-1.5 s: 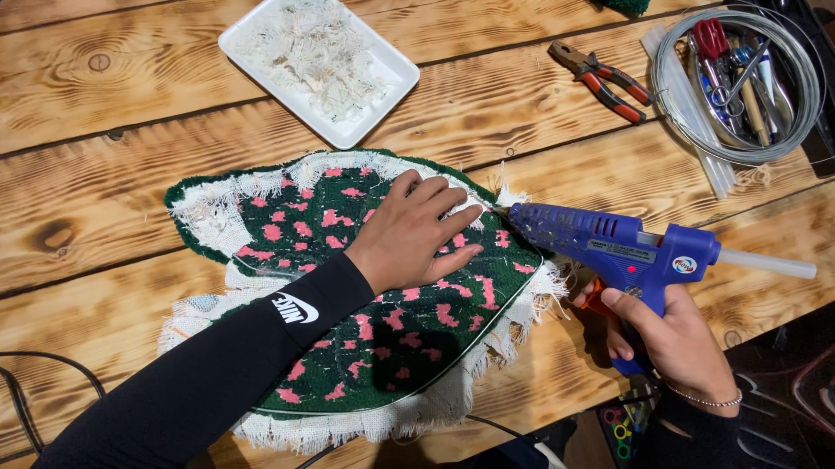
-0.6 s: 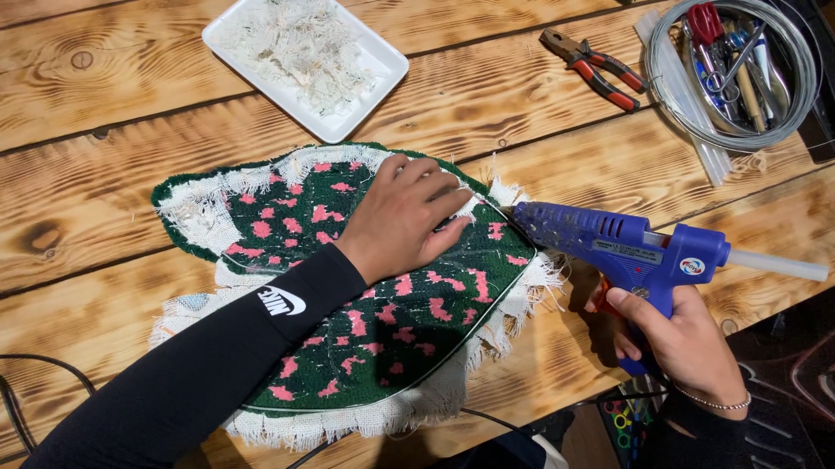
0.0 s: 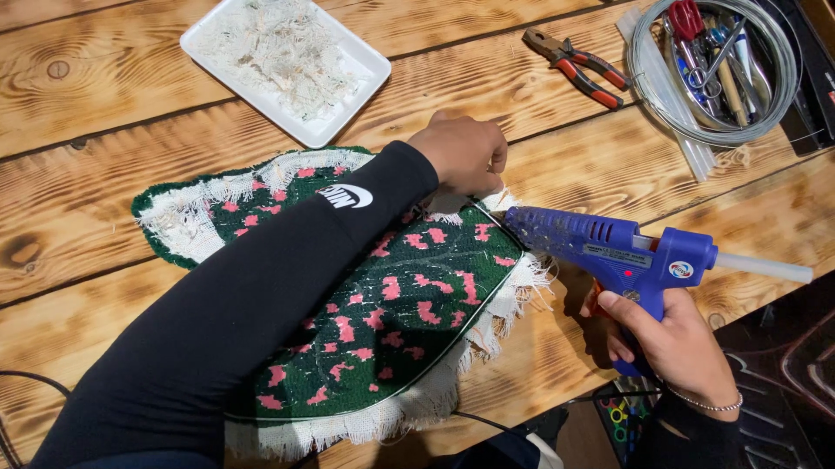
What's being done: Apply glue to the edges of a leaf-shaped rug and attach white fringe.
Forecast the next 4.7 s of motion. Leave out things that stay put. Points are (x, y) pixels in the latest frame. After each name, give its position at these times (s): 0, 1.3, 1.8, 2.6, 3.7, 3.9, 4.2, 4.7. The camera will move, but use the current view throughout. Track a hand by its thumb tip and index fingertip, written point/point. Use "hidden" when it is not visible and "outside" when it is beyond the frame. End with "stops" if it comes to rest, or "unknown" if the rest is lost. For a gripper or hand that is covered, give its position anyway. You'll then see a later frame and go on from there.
blue hot glue gun: (624, 262) (631, 265) (631, 272) (633, 275) (644, 276) (641, 275) (636, 273) (627, 271)
left hand: (499, 189)/(496, 170) (492, 187)/(492, 172) (476, 224)/(476, 219) (462, 240)/(475, 224) (478, 256)/(468, 226) (479, 259)/(470, 228) (478, 262)/(471, 232) (481, 267)/(472, 238)
right hand: (605, 297)/(598, 306) (614, 302)/(595, 295) (611, 306)/(587, 304) (612, 310)/(590, 307) (625, 313)/(600, 306) (621, 316)/(601, 307) (616, 309)/(592, 307) (605, 308)/(582, 309)

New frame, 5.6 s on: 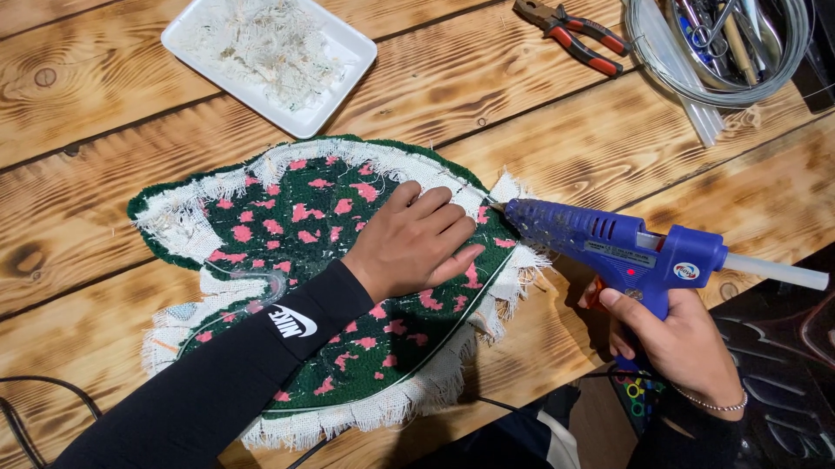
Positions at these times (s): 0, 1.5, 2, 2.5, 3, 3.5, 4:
blue hot glue gun: (628, 258) (640, 257) (637, 259) (621, 254) (636, 266) (640, 262) (644, 270)
left hand: (478, 249)/(460, 233) (493, 269)/(453, 230) (492, 267)/(453, 228) (491, 266)/(454, 226) (492, 266)/(466, 203) (490, 268)/(469, 212) (489, 268)/(469, 212)
right hand: (606, 296)/(595, 299) (618, 294)/(608, 295) (618, 295)/(607, 298) (604, 289)/(596, 299) (618, 302)/(610, 311) (620, 299)/(611, 307) (623, 306)/(615, 315)

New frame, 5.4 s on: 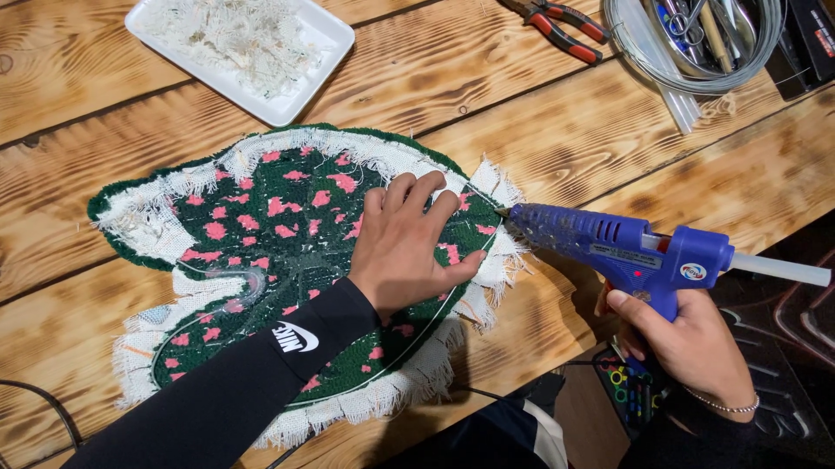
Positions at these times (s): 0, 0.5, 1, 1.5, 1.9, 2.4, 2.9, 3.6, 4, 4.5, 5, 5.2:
blue hot glue gun: (634, 261) (641, 263) (644, 264) (645, 270) (647, 269) (647, 265) (663, 258) (642, 254) (644, 251) (645, 247) stops
left hand: (475, 258)/(453, 204) (475, 259)/(453, 203) (475, 259)/(453, 203) (475, 259)/(452, 203) (475, 259)/(453, 203) (475, 260)/(451, 203) (479, 260)/(454, 190) (499, 165)/(506, 140) (492, 198)/(493, 193) (469, 226)/(479, 209) (478, 236)/(481, 200) (479, 234)/(480, 200)
right hand: (614, 298)/(606, 308) (621, 298)/(613, 307) (623, 300)/(616, 309) (625, 308)/(622, 315) (627, 305)/(624, 312) (629, 301)/(620, 305) (642, 296)/(616, 282) (641, 291)/(604, 282) (643, 287)/(602, 280) (644, 287)/(608, 277) stops

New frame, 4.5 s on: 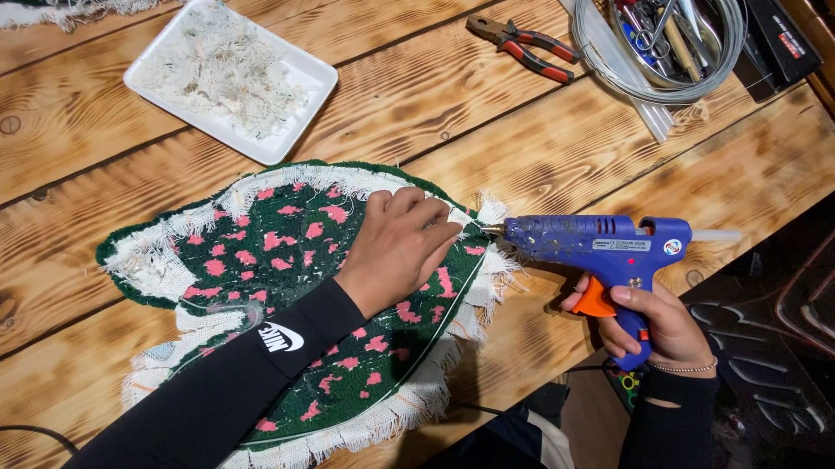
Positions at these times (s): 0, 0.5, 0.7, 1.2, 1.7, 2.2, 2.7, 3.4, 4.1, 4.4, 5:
blue hot glue gun: (616, 253) (620, 253) (621, 253) (620, 255) (620, 255) (623, 256) (621, 253) (633, 256) (634, 260) (636, 254) (645, 248)
left hand: (448, 246)/(456, 229) (457, 254)/(457, 221) (458, 252)/(456, 221) (454, 251)/(450, 218) (456, 254)/(460, 222) (455, 255)/(462, 225) (453, 257)/(460, 231) (503, 208)/(506, 186) (480, 237)/(482, 229) (473, 242)/(486, 229) (474, 247)/(481, 229)
right hand: (619, 290)/(586, 284) (624, 289)/(589, 282) (624, 289)/(589, 283) (624, 291)/(589, 287) (625, 290)/(589, 284) (628, 292)/(591, 285) (626, 290)/(591, 285) (638, 293)/(601, 287) (641, 296)/(602, 293) (643, 290)/(607, 287) (653, 286)/(612, 284)

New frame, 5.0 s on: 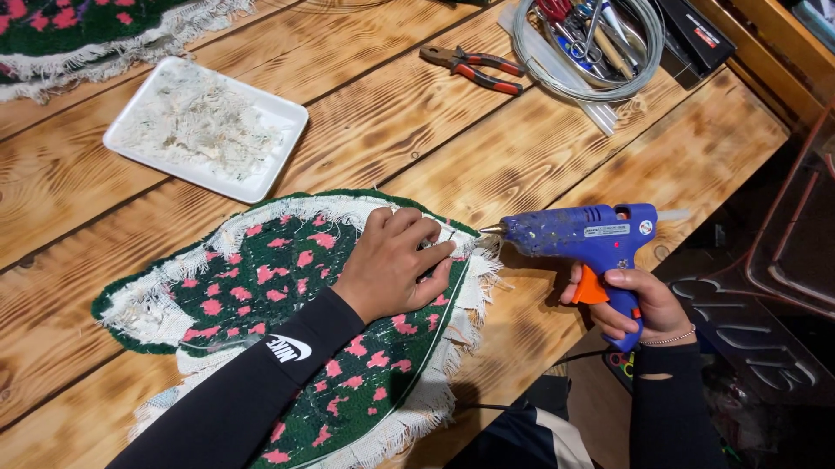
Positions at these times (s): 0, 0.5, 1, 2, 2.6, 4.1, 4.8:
blue hot glue gun: (600, 240) (599, 240) (597, 240) (585, 232) stops
left hand: (446, 264)/(449, 246) (446, 272)/(446, 238) (443, 279)/(451, 238) (442, 245)/(445, 219) (442, 246)/(449, 218) (437, 248)/(434, 212) (428, 242)/(423, 209)

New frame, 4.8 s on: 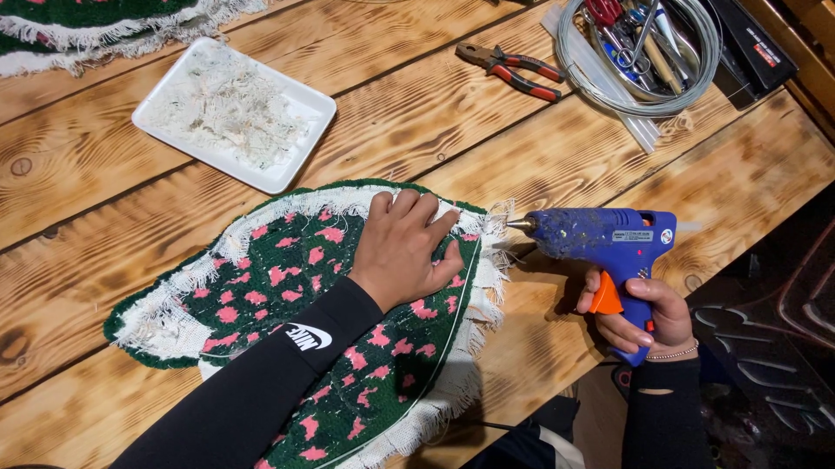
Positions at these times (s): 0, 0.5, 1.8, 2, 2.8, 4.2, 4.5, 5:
left hand: (454, 247)/(452, 213) (450, 243)/(447, 212) (444, 238)/(442, 211) (443, 238)/(440, 210) (439, 239)/(436, 214) (426, 240)/(420, 204) (424, 246)/(416, 202) (424, 247)/(408, 199)

